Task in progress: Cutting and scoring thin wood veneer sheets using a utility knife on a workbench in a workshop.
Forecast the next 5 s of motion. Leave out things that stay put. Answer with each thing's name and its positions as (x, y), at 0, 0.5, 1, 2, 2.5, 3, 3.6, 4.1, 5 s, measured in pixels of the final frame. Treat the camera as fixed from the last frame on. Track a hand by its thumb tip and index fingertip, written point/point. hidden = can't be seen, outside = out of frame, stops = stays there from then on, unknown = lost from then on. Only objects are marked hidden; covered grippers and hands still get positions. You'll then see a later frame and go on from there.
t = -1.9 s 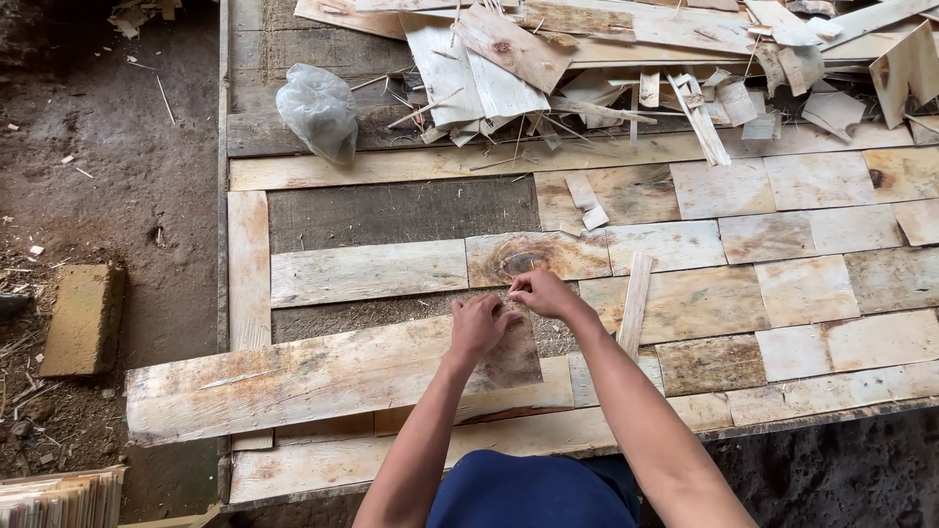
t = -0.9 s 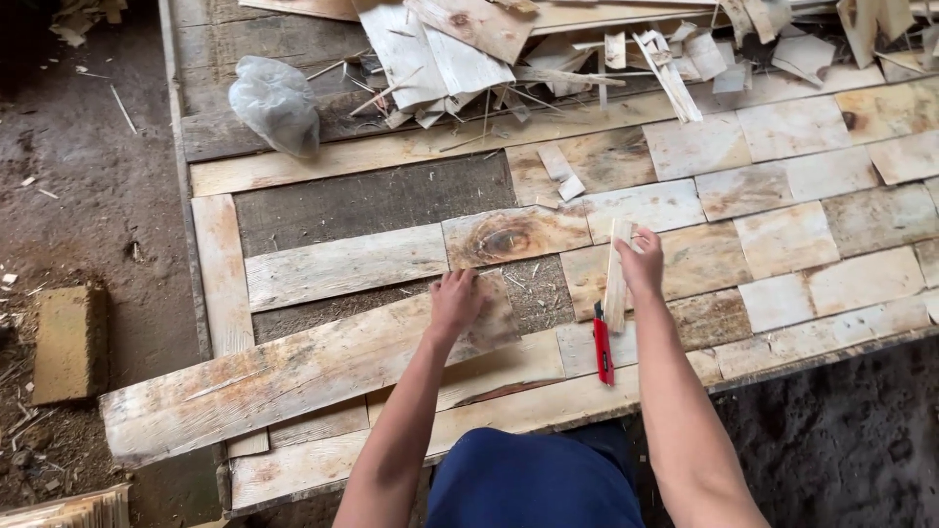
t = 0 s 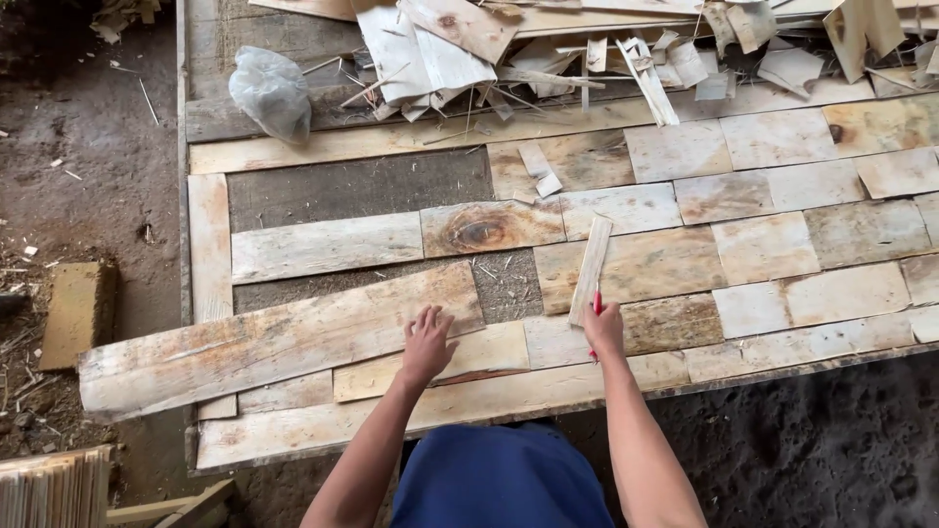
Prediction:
long wide veneer sheet: (283, 342) (290, 337) (294, 340) (287, 339) (283, 337) (281, 337) (291, 326) (333, 306) (350, 303)
red utility knife: (597, 317) (609, 277) (631, 286) (453, 295) (433, 286) (443, 295) (461, 296) (511, 285) (514, 261)
narrow wood strip: (590, 271) (591, 269) (614, 268) (639, 270) stops
left hand: (458, 346)/(453, 321) (455, 346)/(450, 332) (452, 344)/(448, 333) (336, 360)/(318, 310) (290, 386)/(286, 311) (287, 384)/(288, 308) (293, 376)/(297, 301) (331, 349)/(340, 280) (349, 343)/(356, 276)
right hand: (584, 307)/(597, 310) (572, 289)/(603, 286) (590, 293)/(621, 292) (477, 307)/(487, 298) (471, 308)/(481, 300) (474, 310)/(481, 299) (485, 302)/(492, 295) (526, 298)/(534, 291) (535, 286)/(551, 281)

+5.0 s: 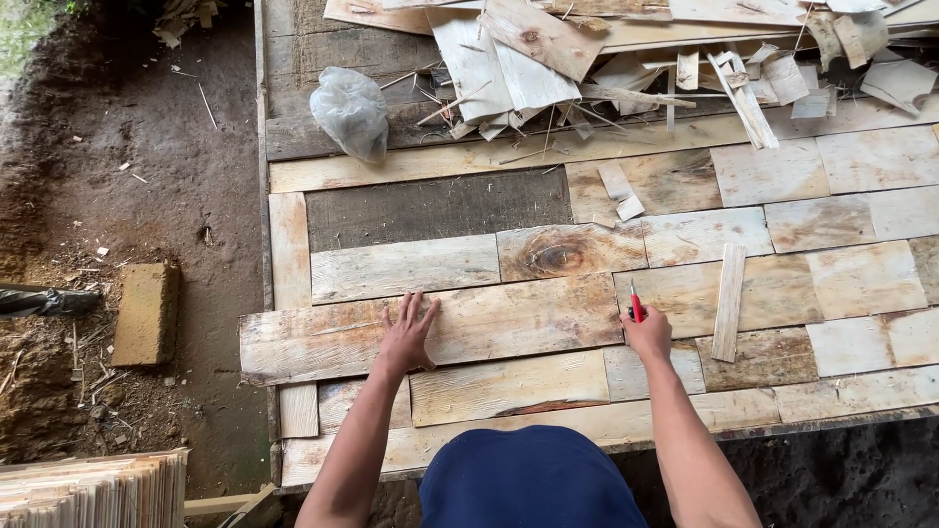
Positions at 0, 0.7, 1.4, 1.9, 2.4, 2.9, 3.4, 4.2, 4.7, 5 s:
red utility knife: (638, 315) (619, 325) (558, 364) (616, 392) (620, 397) (620, 396) (619, 396) (621, 397) (473, 389) (435, 396)
left hand: (431, 372)/(438, 303) (434, 365)/(435, 318) (415, 399)/(413, 372) (425, 438)/(428, 395) (428, 434)/(428, 396) (430, 432)/(429, 395) (431, 432)/(428, 395) (409, 419)/(397, 386) (332, 417)/(326, 403) (332, 421)/(324, 406)
right hand: (620, 318)/(634, 311) (605, 330)/(616, 319) (540, 369)/(543, 365) (588, 395)/(610, 388) (599, 393)/(611, 388) (602, 392)/(609, 385) (601, 394)/(609, 385) (597, 393)/(609, 386) (452, 399)/(458, 395) (416, 411)/(422, 405)

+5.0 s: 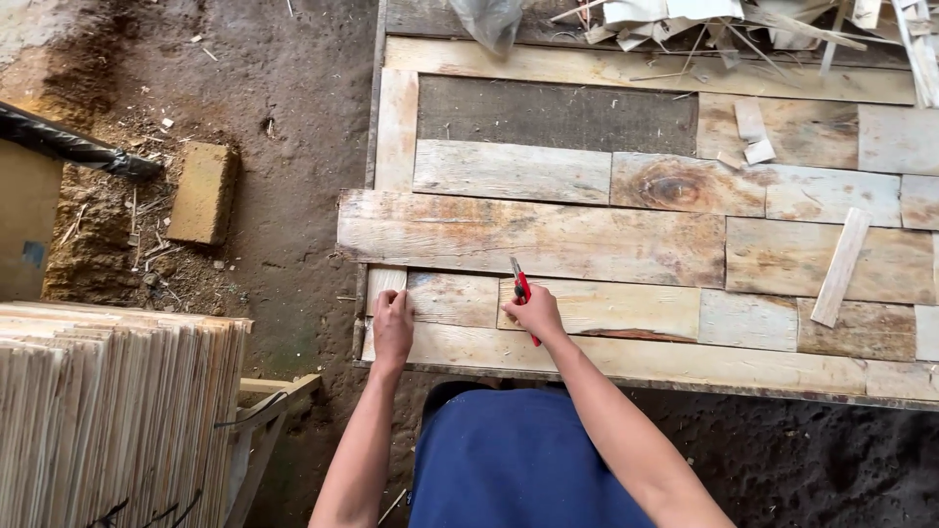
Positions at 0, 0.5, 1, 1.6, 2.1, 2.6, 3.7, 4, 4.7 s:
red utility knife: (525, 299) (516, 294) (517, 294) (622, 286) (726, 270) (723, 267) (611, 160) stops
left hand: (412, 308)/(407, 293) (410, 307)/(409, 293) (411, 306)/(408, 293) (393, 250)/(347, 233) (397, 238)/(342, 211) (394, 243)/(341, 214) (451, 194)/(453, 148) stops
right hand: (505, 310)/(510, 306) (499, 307)/(504, 303) (496, 307)/(504, 304) (598, 277)/(605, 284) (694, 272)/(719, 266) (687, 266)/(726, 257) (588, 191)/(603, 146) (586, 193)/(596, 150) (586, 194)/(596, 150)

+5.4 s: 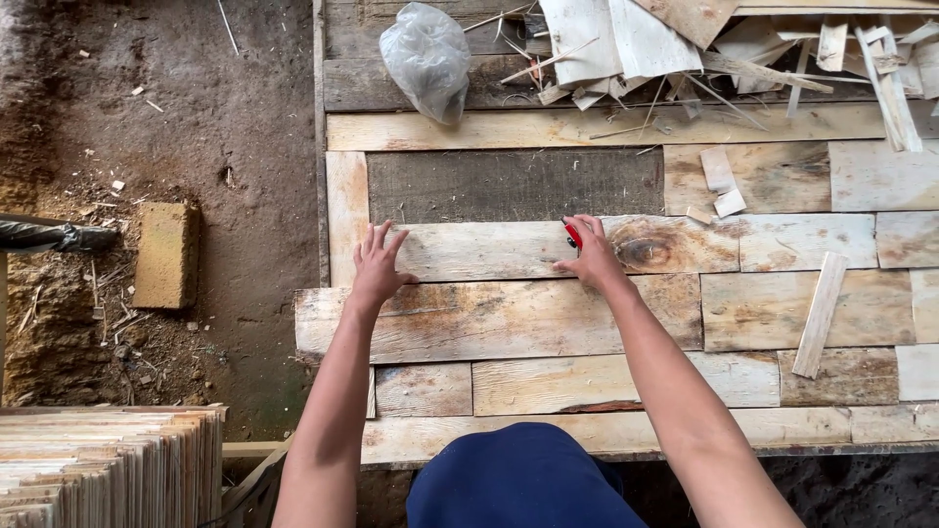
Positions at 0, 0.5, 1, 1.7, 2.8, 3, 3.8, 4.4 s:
red utility knife: (574, 236) (652, 233) (663, 233) (666, 233) (615, 334) (603, 339) (537, 317) (533, 317)
left hand: (415, 282)/(407, 234) (538, 272)/(539, 224) (578, 285)/(590, 229) (575, 280)/(585, 231) (471, 363)/(471, 299) (469, 367)/(475, 302) (490, 340)/(492, 304) (491, 341)/(491, 303)
right hand: (555, 269)/(564, 221) (628, 269)/(643, 217) (641, 274)/(652, 218) (646, 274)/(655, 216) (594, 349)/(605, 330) (581, 354)/(593, 335) (528, 323)/(536, 328) (521, 324)/(530, 327)

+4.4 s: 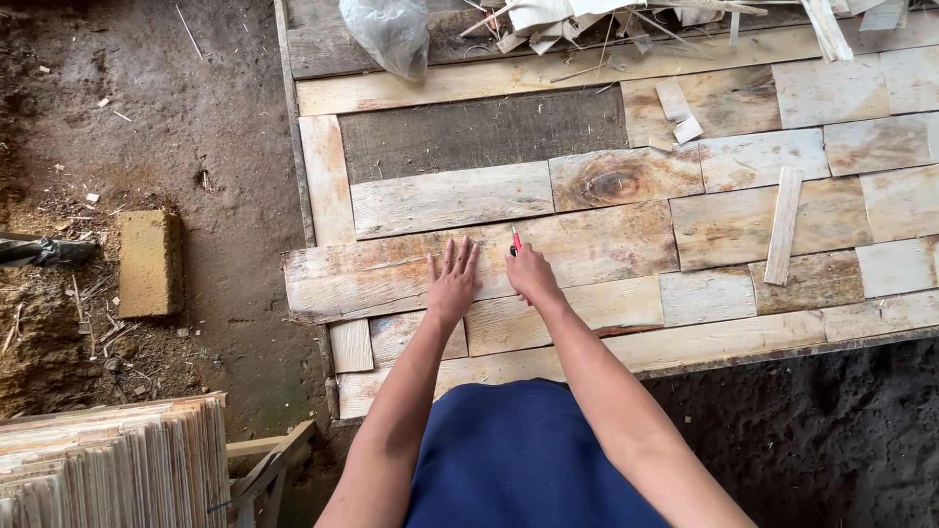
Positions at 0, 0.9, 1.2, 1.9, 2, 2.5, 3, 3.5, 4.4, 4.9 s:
red utility knife: (518, 251) (512, 256) (514, 259) (517, 280) (517, 284) (522, 314) (533, 332) (570, 338) (536, 316) (538, 317)
left hand: (481, 283)/(477, 247) (481, 283)/(477, 246) (479, 281)/(476, 245) (479, 281)/(476, 244) (479, 281)/(476, 244) (480, 281)/(477, 245) (482, 283)/(477, 246) (423, 252)/(416, 240) (426, 236)/(413, 238) (433, 230)/(422, 251)
right hand: (507, 257)/(516, 263) (502, 258)/(510, 263) (505, 258)/(512, 263) (508, 282)/(515, 287) (509, 286)/(516, 292) (513, 318)/(520, 322) (518, 330)/(525, 335) (556, 327)/(558, 330) (516, 298)/(526, 302) (523, 295)/(530, 301)

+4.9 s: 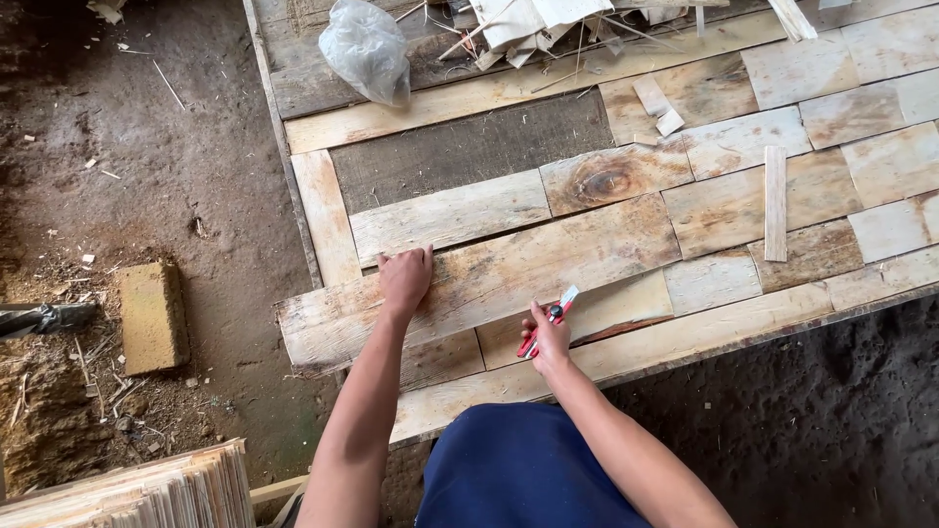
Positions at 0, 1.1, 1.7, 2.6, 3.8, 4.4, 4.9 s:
long wide veneer sheet: (481, 280) (552, 295) (543, 290) (545, 279) (546, 265) (537, 268) (532, 270)
red utility knife: (547, 323) (618, 330) (626, 326) (632, 311) (654, 283) (776, 237) (783, 250)
left hand: (434, 251)/(426, 272) (505, 301)/(479, 300) (497, 299)/(481, 289) (501, 279)/(489, 267) (554, 285)/(544, 265) (548, 289)/(539, 266) (544, 291)/(535, 266)
right hand: (530, 303)/(538, 308) (607, 316)/(611, 315) (613, 316)/(613, 310) (617, 298)/(614, 293) (634, 276)/(634, 271) (752, 244)/(780, 235) (760, 249)/(777, 243)

